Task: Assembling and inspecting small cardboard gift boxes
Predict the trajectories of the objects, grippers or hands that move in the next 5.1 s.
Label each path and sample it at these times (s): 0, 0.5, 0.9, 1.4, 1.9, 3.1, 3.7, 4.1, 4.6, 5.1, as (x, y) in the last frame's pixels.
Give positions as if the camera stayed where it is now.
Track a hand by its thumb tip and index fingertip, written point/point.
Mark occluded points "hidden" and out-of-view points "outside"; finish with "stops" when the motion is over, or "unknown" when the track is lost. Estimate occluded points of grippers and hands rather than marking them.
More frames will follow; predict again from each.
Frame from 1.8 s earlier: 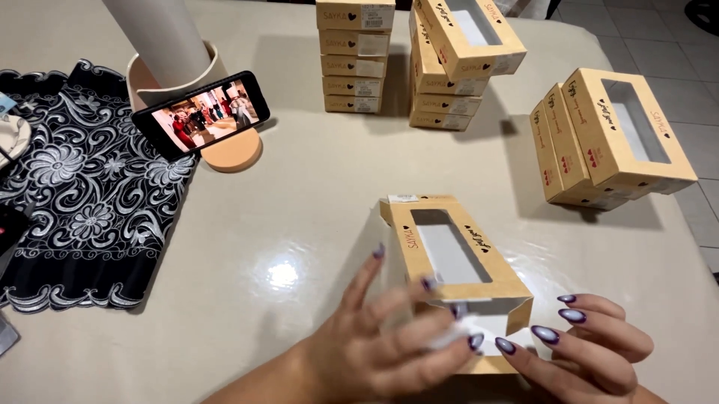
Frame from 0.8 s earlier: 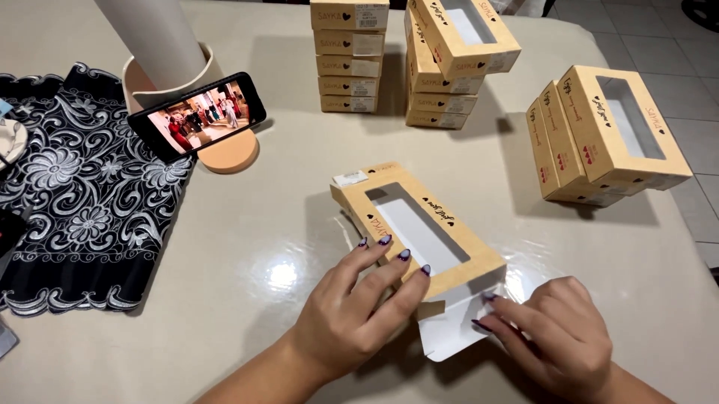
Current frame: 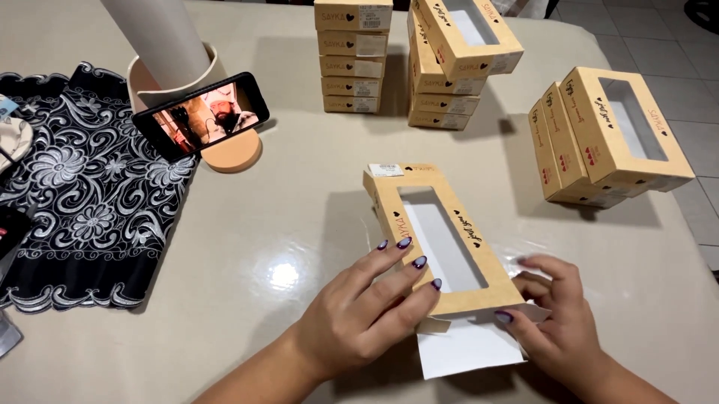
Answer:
tan cardboard gift box with window: (442, 252) (456, 232) (454, 224) (462, 217) (460, 216) (475, 200) (446, 257) (473, 303) (478, 311) (466, 296)
left hand: (423, 300)/(426, 291) (377, 278)/(392, 232) (406, 291)/(387, 272) (388, 282)/(391, 279) (410, 285)/(364, 285) (407, 308)/(381, 309) (387, 294)/(356, 228) (414, 306)/(435, 299) (421, 319)/(442, 312) (415, 345)/(437, 363)
right hand: (505, 311)/(522, 270) (503, 294)/(499, 256) (483, 319)/(489, 273) (502, 295)/(516, 255) (496, 315)/(513, 274) (500, 313)/(516, 282) (477, 327)/(474, 303) (539, 353)/(552, 326) (562, 348)/(535, 302) (536, 346)/(528, 296)

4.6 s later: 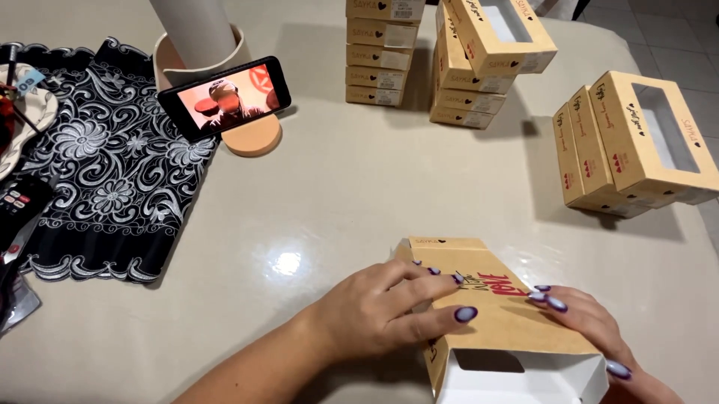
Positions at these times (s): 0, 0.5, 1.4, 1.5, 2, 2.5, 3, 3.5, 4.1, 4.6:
tan cardboard gift box with window: (494, 312) (485, 295) (480, 291) (481, 289) (470, 278) (471, 272) (469, 271) (463, 269) stops
left hand: (439, 315)/(463, 308) (434, 340)/(458, 358) (454, 328)/(462, 346) (457, 335)/(465, 347) (445, 336)/(456, 338) (458, 350)/(470, 363) (459, 340)/(474, 359) (448, 334)/(471, 358) (443, 339)/(463, 342) (449, 333)/(455, 324)
right hand: (576, 356)/(551, 307) (551, 351)/(546, 301) (580, 370)/(551, 319) (599, 378)/(556, 340) (574, 346)/(554, 329) (571, 341)/(553, 330) (564, 327)/(561, 308) (566, 330)/(557, 319) (558, 330)/(544, 316) (552, 320)/(541, 305)

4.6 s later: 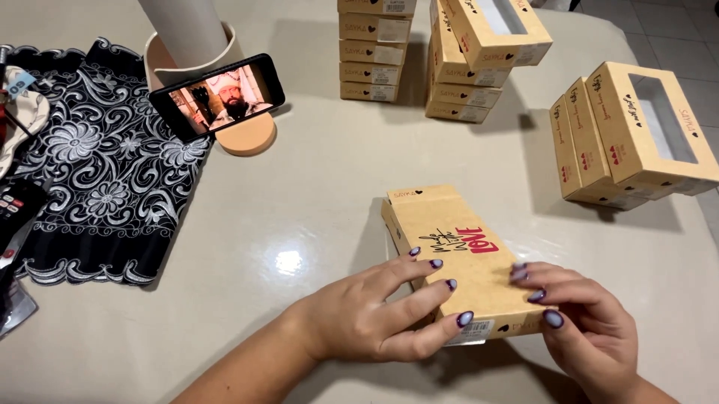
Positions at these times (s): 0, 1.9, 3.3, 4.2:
tan cardboard gift box with window: (463, 264) (526, 281) (528, 331) (531, 318)
left hand: (446, 332)/(453, 323) (452, 322)/(483, 315) (446, 353)/(469, 326) (439, 351)/(465, 330)
right hand: (552, 316)/(540, 302) (530, 312)/(524, 287) (582, 380)/(582, 344) (525, 365)/(586, 290)

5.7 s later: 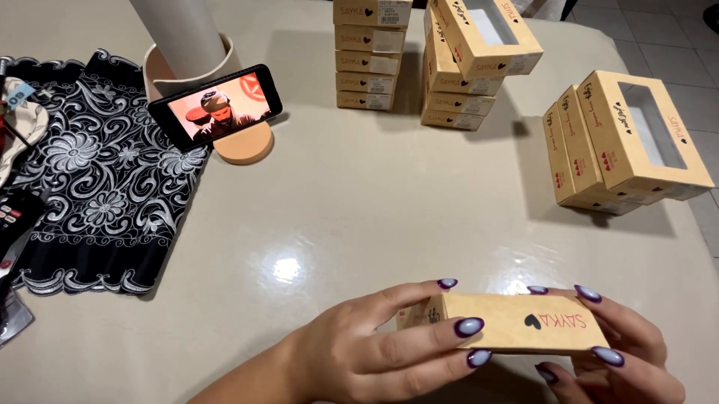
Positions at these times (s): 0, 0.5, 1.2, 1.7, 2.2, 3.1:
tan cardboard gift box with window: (511, 325) (506, 319) (503, 315) (502, 316) (503, 305) (399, 196)
left hand: (446, 358)/(471, 360) (434, 364)/(468, 355) (439, 360)/(467, 348) (446, 351)/(477, 357) (444, 336)/(478, 339) (359, 216)/(345, 194)
right hand: (554, 364)/(605, 356) (546, 362)/(593, 348) (545, 358)/(608, 339) (545, 353)/(583, 335) (541, 339)/(587, 322) (513, 278)/(522, 232)

